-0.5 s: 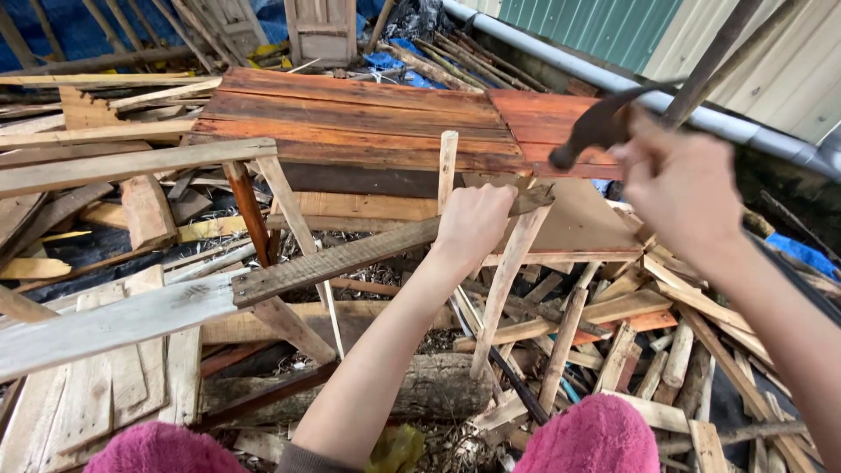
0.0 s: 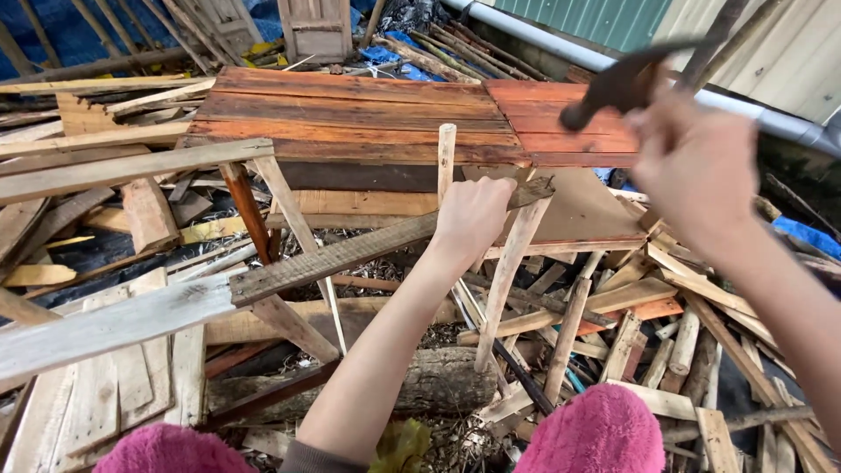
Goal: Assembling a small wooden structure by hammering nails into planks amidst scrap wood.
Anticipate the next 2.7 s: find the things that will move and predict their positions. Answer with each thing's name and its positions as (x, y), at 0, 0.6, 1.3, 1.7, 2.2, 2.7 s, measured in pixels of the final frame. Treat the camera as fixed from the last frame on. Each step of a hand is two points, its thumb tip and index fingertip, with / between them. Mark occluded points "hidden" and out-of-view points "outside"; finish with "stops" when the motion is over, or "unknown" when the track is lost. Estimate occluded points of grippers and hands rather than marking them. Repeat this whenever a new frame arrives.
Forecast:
claw hammer with wooden handle: (631, 83) (614, 99) (616, 120) (625, 101) (637, 92) (567, 144)
right hand: (644, 130)/(643, 82) (632, 143)/(631, 105) (636, 156)/(628, 144) (655, 143)/(648, 119) (639, 151)/(639, 113) (602, 171)/(599, 154)

